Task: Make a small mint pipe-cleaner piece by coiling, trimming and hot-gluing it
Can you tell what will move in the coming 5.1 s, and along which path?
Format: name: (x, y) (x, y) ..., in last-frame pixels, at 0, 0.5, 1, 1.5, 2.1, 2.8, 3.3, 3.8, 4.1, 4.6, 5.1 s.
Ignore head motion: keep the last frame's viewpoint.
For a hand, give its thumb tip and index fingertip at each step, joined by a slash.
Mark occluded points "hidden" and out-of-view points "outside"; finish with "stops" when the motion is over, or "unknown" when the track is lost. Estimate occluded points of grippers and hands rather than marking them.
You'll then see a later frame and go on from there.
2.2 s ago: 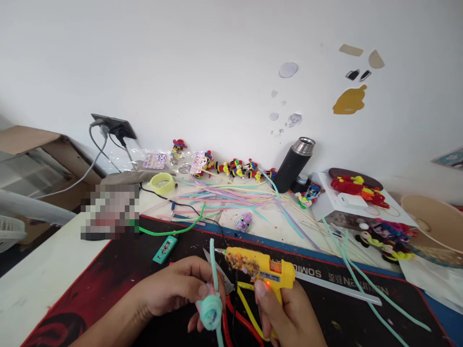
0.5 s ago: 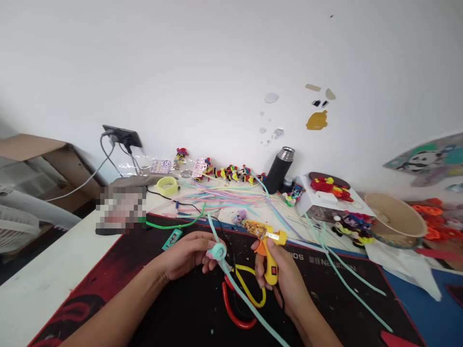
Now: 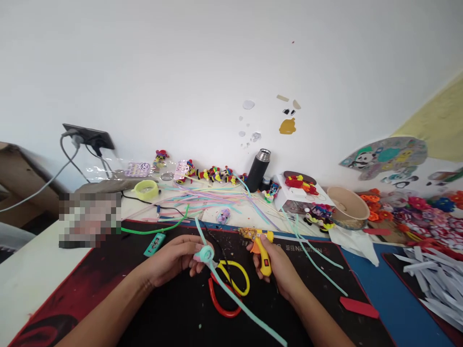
coiled mint and pink pipe-cleaner piece: (205, 254) (206, 258) (207, 262) (210, 267) (210, 265) (208, 228) (208, 228) (203, 228) (206, 227) (205, 229) (209, 234)
long mint pipe cleaner: (233, 295) (228, 298) (225, 297) (217, 291) (228, 293) (223, 283) (223, 286) (222, 285) (226, 284) (225, 280) (223, 283)
left hand: (207, 248)/(212, 253) (208, 251)/(213, 256) (210, 254)/(216, 259) (210, 261)/(210, 267) (212, 258)/(212, 263) (206, 226)/(208, 229) (205, 225)/(207, 228) (204, 223)/(207, 230) (207, 228)/(207, 224) (211, 236)/(207, 223) (214, 241)/(215, 228)
right hand: (258, 233)/(249, 249) (260, 234)/(256, 258) (243, 244)/(246, 255) (205, 242)/(210, 245) (203, 242)/(209, 247) (216, 241)/(221, 249) (210, 250)/(215, 258) (212, 253)/(217, 259) (217, 250)/(222, 258) (217, 250)/(223, 260) (213, 253)/(218, 262)

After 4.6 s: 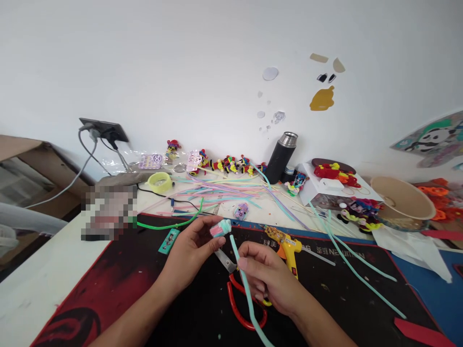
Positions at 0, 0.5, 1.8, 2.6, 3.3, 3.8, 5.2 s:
coiled mint and pink pipe-cleaner piece: (221, 228) (226, 235) (229, 238) (230, 238) (229, 239) (228, 239) (224, 234)
long mint pipe cleaner: (248, 296) (245, 298) (248, 309) (251, 309) (250, 310) (249, 314) (253, 309)
left hand: (229, 238)/(224, 222) (232, 245)/(233, 228) (231, 244)/(232, 225) (225, 235)/(229, 226) (227, 236)/(230, 229) (227, 235)/(228, 231) (224, 230)/(222, 226)
right hand: (237, 258)/(243, 266) (232, 261)/(238, 269) (234, 255)/(240, 262) (235, 252)/(241, 261) (233, 252)/(240, 261) (231, 254)/(237, 263) (227, 241)/(229, 237)

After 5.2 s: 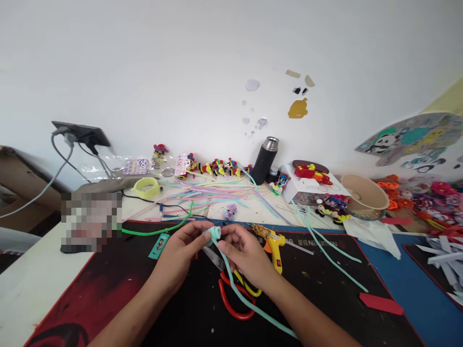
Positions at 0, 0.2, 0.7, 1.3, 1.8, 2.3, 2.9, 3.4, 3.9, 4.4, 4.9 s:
coiled mint and pink pipe-cleaner piece: (214, 234) (212, 233) (212, 233) (211, 232) (211, 235) (212, 237) (213, 240) (215, 242) (214, 245) (214, 245) (220, 235)
long mint pipe cleaner: (242, 299) (242, 299) (240, 296) (245, 293) (249, 290) (251, 291) (252, 289) (250, 292) (250, 296) (249, 294) (253, 289)
left hand: (214, 230)/(212, 227) (213, 229)/(211, 226) (211, 230)/(210, 228) (212, 229)/(208, 226) (212, 230)/(209, 226) (213, 231)/(210, 226) (213, 235)/(212, 228) (214, 237)/(213, 233) (215, 239)/(216, 236) (215, 235)/(215, 236) (222, 251)/(216, 234)
right hand: (217, 240)/(219, 237) (214, 239)/(217, 236) (210, 239)/(215, 237) (212, 240)/(219, 248) (213, 238)/(222, 248) (214, 239)/(220, 247) (215, 239)/(222, 241) (215, 244)/(216, 237) (216, 245)/(216, 242) (217, 244)/(216, 242) (224, 234)/(222, 235)

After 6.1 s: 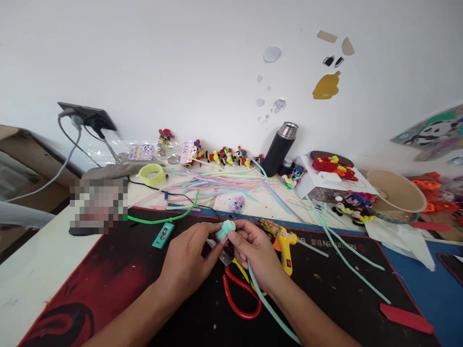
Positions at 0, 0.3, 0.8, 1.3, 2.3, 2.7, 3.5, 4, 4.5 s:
left hand: (223, 238)/(223, 228) (220, 237)/(222, 231) (218, 231)/(218, 227) (221, 229)/(219, 231) (225, 232)/(219, 231) (227, 233)/(221, 239) (230, 239)/(226, 227) (226, 242)/(228, 230) (225, 235)/(221, 228)
right hand: (228, 230)/(229, 230) (226, 230)/(229, 233) (225, 233)/(228, 244) (223, 234)/(226, 246) (224, 233)/(229, 246) (223, 234)/(224, 235) (226, 234)/(223, 236) (225, 236)/(226, 239) (224, 236)/(222, 236)

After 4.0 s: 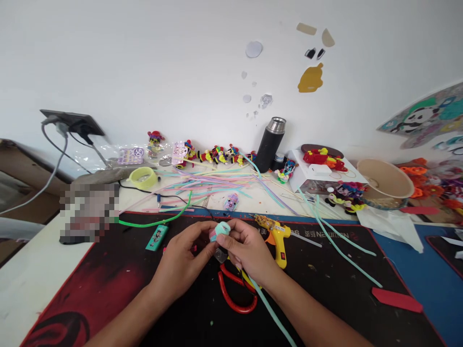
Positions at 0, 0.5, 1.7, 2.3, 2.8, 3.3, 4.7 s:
coiled mint and pink pipe-cleaner piece: (220, 231) (214, 227) (216, 228) (215, 228) (213, 230) (211, 229) (215, 234)
long mint pipe cleaner: (259, 290) (258, 290) (257, 287) (258, 288) (257, 272) (239, 246) (226, 240)
left hand: (219, 240)/(221, 228) (217, 232)/(214, 226) (218, 231)/(218, 239) (218, 230)/(221, 242) (214, 235)/(216, 230) (211, 236)/(213, 229) (215, 239)/(216, 233)
right hand: (216, 234)/(220, 237) (216, 234)/(215, 234) (217, 232)/(224, 242) (216, 234)/(223, 243) (229, 218)/(231, 227) (231, 219)/(233, 225) (223, 233)/(224, 234)

